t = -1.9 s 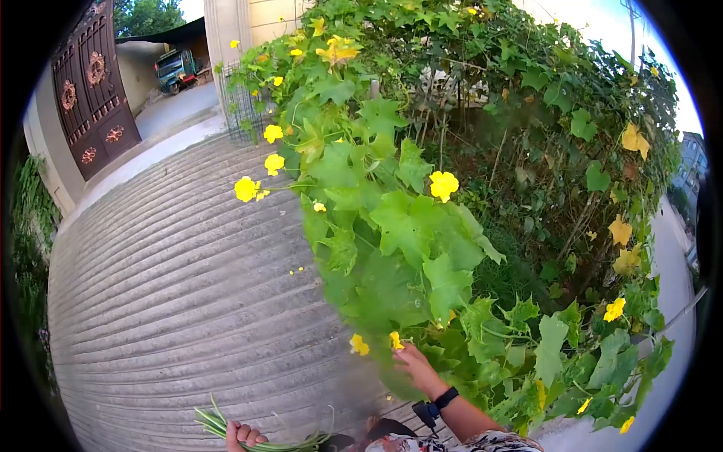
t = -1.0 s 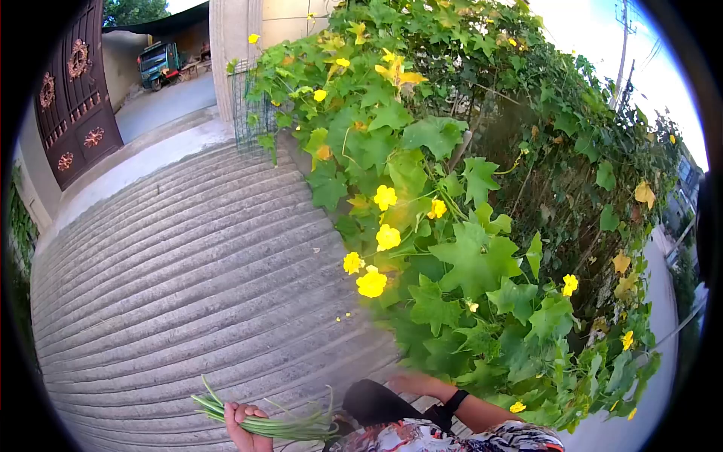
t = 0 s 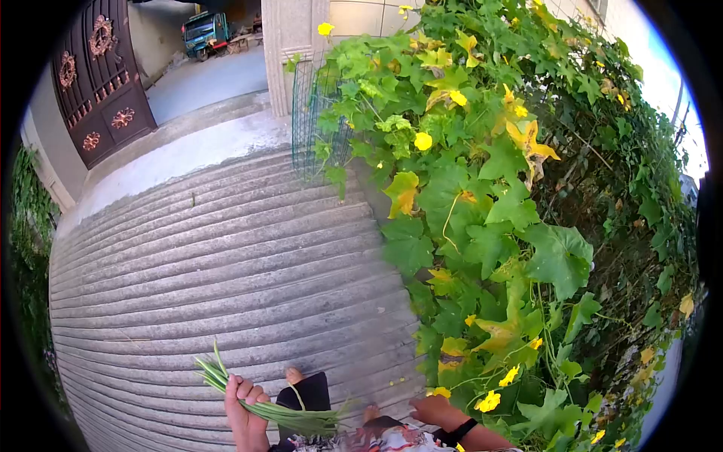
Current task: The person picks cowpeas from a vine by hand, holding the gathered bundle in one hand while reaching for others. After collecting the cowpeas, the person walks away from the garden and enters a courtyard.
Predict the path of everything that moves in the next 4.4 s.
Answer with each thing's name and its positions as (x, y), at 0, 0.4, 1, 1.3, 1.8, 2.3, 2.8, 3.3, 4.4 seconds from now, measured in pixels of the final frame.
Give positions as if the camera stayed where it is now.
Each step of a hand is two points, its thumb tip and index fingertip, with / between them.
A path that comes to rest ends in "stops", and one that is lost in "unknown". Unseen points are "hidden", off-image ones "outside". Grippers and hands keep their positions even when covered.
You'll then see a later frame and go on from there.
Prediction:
bundle of green cowpeas: (269, 411) (209, 273) (206, 171) (213, 125) (216, 89) (219, 60) (246, 19) (273, 9) (333, 0)
left hand: (227, 377)/(235, 383) (203, 250)/(204, 255) (198, 148)/(202, 151) (206, 106)/(215, 109) (217, 82)/(221, 85) (220, 46)/(219, 47) (249, 16)/(247, 17) (278, 7)/(275, 10) outside/(335, 0)
right hand: (412, 416)/(413, 407) (260, 291)/(264, 272) (215, 194)/(215, 192) (219, 142)/(219, 142) (216, 96)/(215, 100) (217, 74)/(221, 77) (254, 71)/(258, 76) (274, 60)/(275, 66) outside

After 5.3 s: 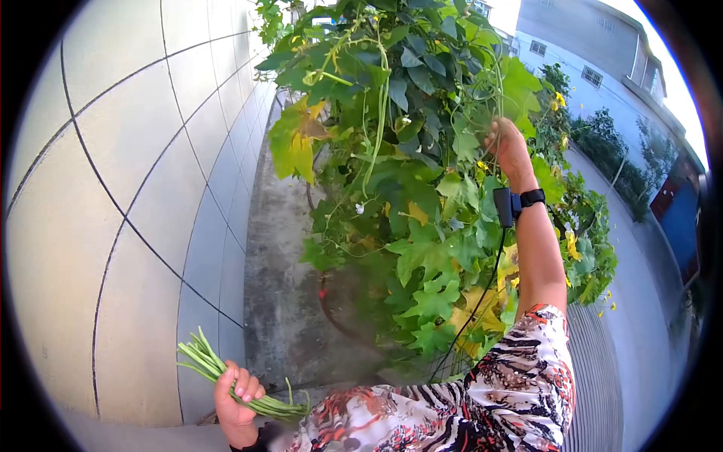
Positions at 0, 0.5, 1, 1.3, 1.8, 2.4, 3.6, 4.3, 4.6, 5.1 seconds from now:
bundle of green cowpeas: (249, 397) (291, 351) (270, 305) (228, 267) (201, 240) (225, 197) (244, 161) (243, 155) (252, 139) (263, 119)
left hand: (226, 369)/(232, 377) (269, 315)/(272, 324) (250, 271)/(251, 280) (214, 242)/(215, 248) (197, 225)/(197, 229) (223, 187)/(223, 189) (246, 158)/(245, 159) (243, 153)/(242, 153) (253, 138)/(252, 139) (266, 117)/(265, 118)
right hand: (502, 120)/(495, 117) (515, 140)/(505, 139) (502, 181)/(495, 182) (474, 179)/(466, 180) (247, 190)/(261, 181) (303, 137)/(322, 129) (289, 158)/(290, 153) (293, 122)/(291, 126) (292, 103)/(292, 105) (297, 70)/(305, 69)

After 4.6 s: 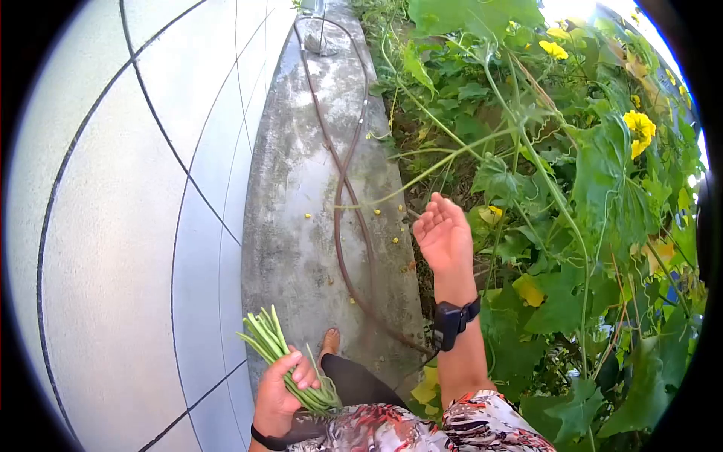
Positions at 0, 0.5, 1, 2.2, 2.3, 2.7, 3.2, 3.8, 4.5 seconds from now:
bundle of green cowpeas: (295, 375) (317, 251) (343, 161) (496, 84) (498, 84) (465, 99) (355, 102) (339, 114) (340, 117)
gourd vine shoot with large green leaf: (517, 124) (517, 124) (545, 116) (542, 118) (547, 114) (575, 102) (632, 107) (642, 106) (626, 102)
left hand: (294, 353)/(292, 362) (326, 232)/(325, 236) (357, 153)/(355, 156) (504, 78)/(499, 84) (503, 78)/(499, 84) (479, 107)/(472, 111) (364, 94)/(364, 97) (346, 108)/(347, 110) (346, 111)/(346, 113)
right hand: (442, 201)/(437, 202) (590, 158)/(577, 130) (520, 112)/(548, 96) (525, 124)/(545, 106) (530, 121)/(548, 103) (564, 102)/(578, 88) (625, 108)/(634, 95) (636, 107)/(643, 92) (616, 108)/(627, 94)

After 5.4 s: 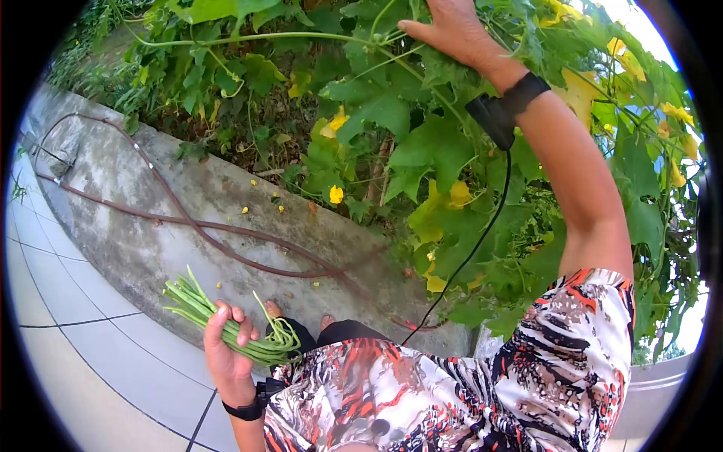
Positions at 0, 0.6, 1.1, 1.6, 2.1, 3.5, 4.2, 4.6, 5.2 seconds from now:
bundle of green cowpeas: (235, 332) (334, 365) (354, 357) (481, 380) (502, 385) (573, 375) (576, 336) (586, 325) (608, 315)
gourd vine shoot with large green leaf: (435, 17) (458, 79) (586, 234) (582, 237) hidden hidden hidden hidden hidden
left hand: (221, 309)/(225, 314) (364, 385)/(352, 374) (369, 389)/(356, 377) (484, 408)/(471, 395) (500, 407)/(499, 389) (574, 382)/(570, 381) (588, 333)/(586, 335) (603, 324)/(601, 326) (609, 306)/(608, 310)
right hand: (407, 24)/outside (393, 97)/(383, 62) (439, 242)/(460, 210) (507, 331)/(519, 314) (492, 359)/(498, 352) (551, 366)/(540, 361) (564, 349)/(562, 346) (569, 337)/(568, 335) (559, 363)/(558, 363)

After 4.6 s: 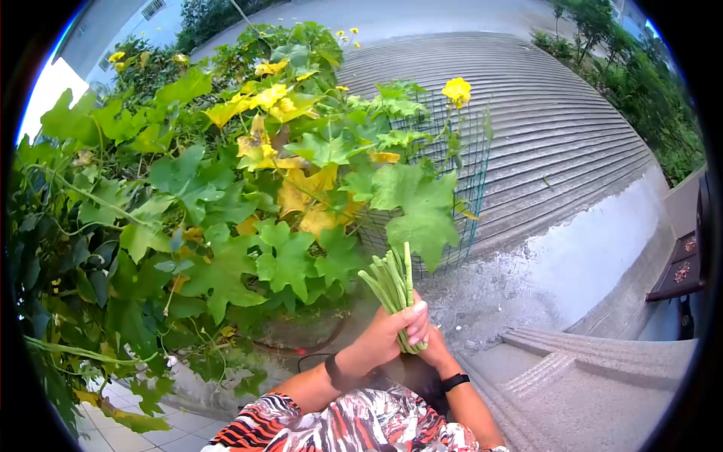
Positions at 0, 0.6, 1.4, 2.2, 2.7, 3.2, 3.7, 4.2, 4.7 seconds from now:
bundle of green cowpeas: (402, 307) (511, 210) (630, 199) (688, 246) (693, 282) hidden hidden hidden hidden
left hand: (422, 303)/(415, 313) (507, 171)/(507, 186) (634, 169)/(631, 174) (697, 242)/(691, 251) unknown
right hand: (406, 338)/(409, 330) (517, 341)/(519, 339) (628, 226)/(622, 219) (683, 253)/(681, 254) (686, 283)/(685, 287) unknown

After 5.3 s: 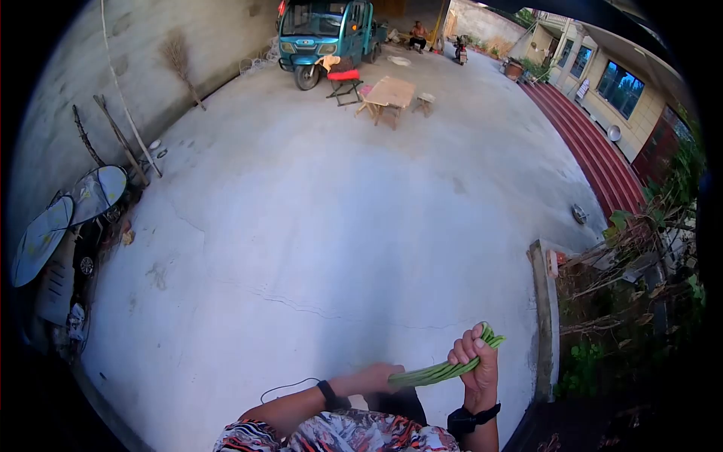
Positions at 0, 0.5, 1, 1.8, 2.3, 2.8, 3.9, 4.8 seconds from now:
bundle of green cowpeas: (441, 371) (490, 205) (473, 110) (471, 78) (465, 69) (470, 65) (468, 54) (463, 44)
left hand: (400, 388)/(400, 380) (447, 237)/(444, 236) (445, 152)/(445, 142) (475, 80)/(474, 83) (468, 68)/(469, 71) (473, 66)/(473, 68) (470, 56)/(469, 57) (457, 57)/(455, 57)
right hand: (477, 340)/(478, 337) (519, 170)/(518, 173) (477, 103)/(477, 106) (468, 75)/(467, 77) (468, 66)/(467, 68) (470, 62)/(469, 61) (467, 53)/(467, 53) (464, 42)/(465, 43)

